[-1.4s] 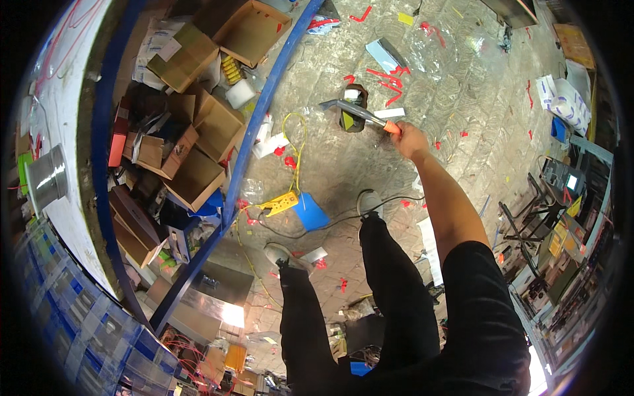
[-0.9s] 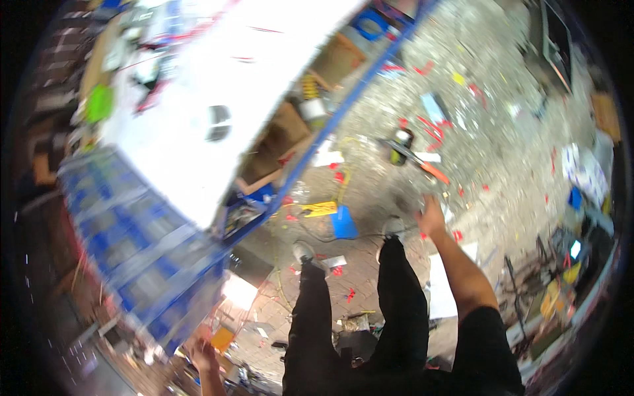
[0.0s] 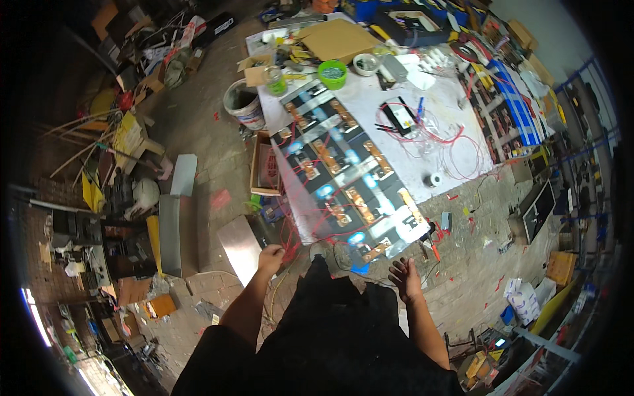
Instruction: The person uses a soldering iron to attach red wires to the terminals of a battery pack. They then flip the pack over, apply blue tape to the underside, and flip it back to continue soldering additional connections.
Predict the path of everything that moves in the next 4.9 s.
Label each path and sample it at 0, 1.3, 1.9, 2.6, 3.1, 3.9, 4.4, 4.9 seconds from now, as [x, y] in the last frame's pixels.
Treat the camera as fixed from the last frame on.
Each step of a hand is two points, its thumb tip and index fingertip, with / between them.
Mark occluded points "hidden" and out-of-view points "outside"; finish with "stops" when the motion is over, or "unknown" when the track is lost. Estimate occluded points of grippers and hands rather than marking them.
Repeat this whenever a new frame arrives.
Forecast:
blue battery pack with copper bus bars: [349, 176] [342, 169] [345, 175] [337, 188] [334, 181] [335, 171] [326, 180] [306, 184]
red wire harness with white connector: [289, 241] [273, 221] [291, 145] stops
left hand: [283, 250]/[283, 250] [271, 217]/[269, 216] [270, 145]/[274, 149] [277, 126]/[289, 133] [289, 119]/[297, 126] [274, 107]/[285, 110] [272, 99]/[283, 104] [274, 90]/[285, 98]
right hand: [413, 259]/[400, 259] [401, 259]/[387, 250] [397, 258]/[389, 252] [383, 251]/[373, 243] [382, 255]/[375, 249] [402, 256]/[396, 250] [373, 262]/[366, 258] [342, 257]/[336, 252]

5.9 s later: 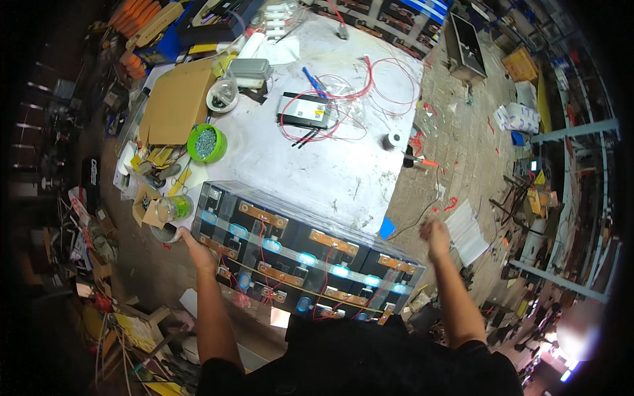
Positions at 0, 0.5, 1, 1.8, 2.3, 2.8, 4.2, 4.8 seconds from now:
blue battery pack with copper bus bars: [302, 259] [303, 261] [303, 258] [300, 257] [300, 260] [311, 229] [327, 216] [337, 187]
black BMS board with white label: [304, 111] [300, 100] [289, 64] stops
left hand: [180, 226]/[202, 216] [176, 232]/[195, 223] [177, 232]/[195, 222] [178, 225]/[192, 213] [175, 222]/[191, 209] [188, 173]/[203, 170] [220, 113]/[232, 124] [242, 116]/[237, 124]
right hand: [432, 220]/[425, 225] [316, 136]/[314, 122] [423, 192]/[417, 189] [392, 271]/[375, 269] [395, 270]/[378, 269] [407, 250]/[387, 251] [436, 221]/[408, 214] [434, 201]/[408, 200]

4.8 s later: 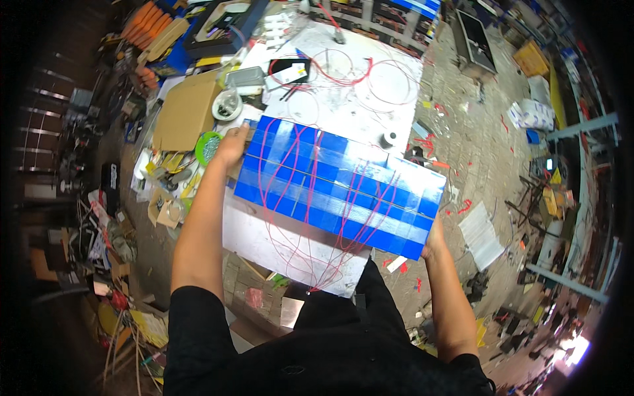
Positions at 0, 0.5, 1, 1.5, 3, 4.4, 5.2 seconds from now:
blue battery pack with copper bus bars: [335, 188] [341, 178] [359, 166] [357, 163] [329, 203] [326, 228] [318, 244]
left hand: [245, 124]/[242, 131] [214, 188]/[214, 179] [269, 249]/[267, 244] [256, 235]/[255, 229] [244, 149]/[244, 163] [249, 249]/[211, 244] [216, 250]/[204, 239]
right hand: [435, 201]/[410, 200] [422, 207]/[408, 204] [423, 211]/[414, 209] [423, 211]/[414, 210] [393, 251]/[383, 246] [418, 212]/[407, 210] [407, 250]/[392, 251]

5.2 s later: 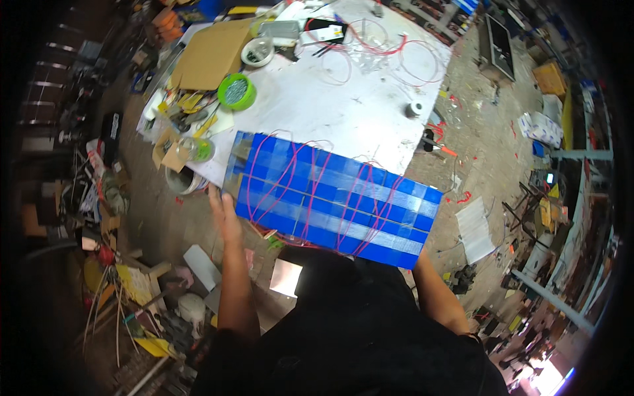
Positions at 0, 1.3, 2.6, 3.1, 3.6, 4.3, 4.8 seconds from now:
blue battery pack with copper bus bars: [332, 201] [329, 202] [333, 176] [333, 170] [337, 149] [340, 150] [337, 139]
left hand: [227, 194]/[214, 183] [216, 183]/[224, 176] [220, 134]/[218, 132] [223, 116]/[219, 117] [251, 79]/[240, 87] [240, 83]/[223, 83] [239, 173]/[223, 172]
right hand: [413, 223]/[399, 221] [406, 232]/[391, 232] [419, 221]/[392, 226] [424, 218]/[393, 221] [431, 196]/[404, 203] [429, 206]/[408, 215] [439, 234]/[427, 231]

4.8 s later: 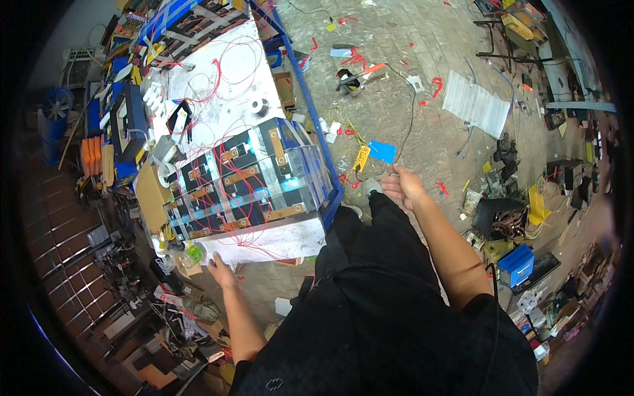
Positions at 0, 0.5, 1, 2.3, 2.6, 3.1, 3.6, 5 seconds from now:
red wire harness with white connector: [240, 226] [240, 226] [240, 226] [240, 226] [240, 226] [240, 226] [240, 226] [323, 178]
left hand: [213, 253]/[212, 256] [249, 256]/[240, 260] [281, 281]/[272, 285] [303, 276]/[297, 281] [305, 276]/[300, 280] [303, 277]/[297, 279] [292, 264]/[283, 263] [325, 286]/[303, 248]
right hand: [395, 165]/[386, 170] [417, 181]/[412, 183] [417, 181]/[416, 186] [414, 175]/[414, 177] [413, 174]/[413, 176] [413, 180]/[413, 182] [415, 179]/[415, 180] [213, 175]/[215, 151]

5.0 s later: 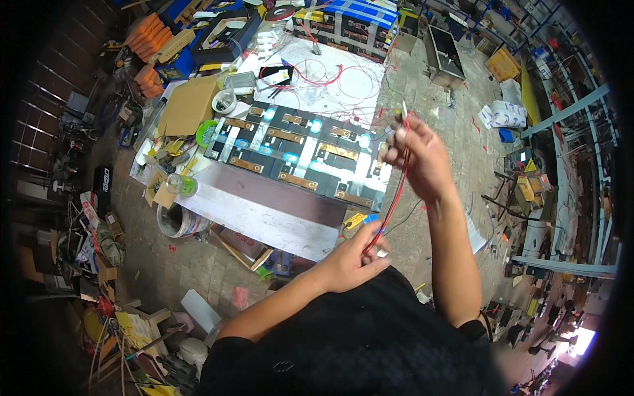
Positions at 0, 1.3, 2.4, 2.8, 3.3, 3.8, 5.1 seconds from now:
soldering iron with orange handle: [402, 159] [402, 159] [402, 159] [402, 159] [399, 160] [406, 161] [476, 157]
red wire harness with white connector: [396, 196] [313, 21] [336, 90] stops
spool of solder wire: [356, 122] [356, 122] [356, 122] [356, 122] [349, 125] [361, 123] [399, 121]
left hand: [384, 263]/[385, 225] [287, 18]/[280, 14] [394, 247]/[381, 241] [368, 128]/[355, 130] [349, 120]/[342, 124] [363, 123]/[349, 125] [403, 126]/[387, 119]
right hand: [400, 132]/[396, 122] [389, 49]/[390, 49] [439, 190]/[439, 189] [437, 187]/[436, 186] [416, 172]/[417, 164] [418, 176]/[418, 175] [472, 193]/[472, 195]

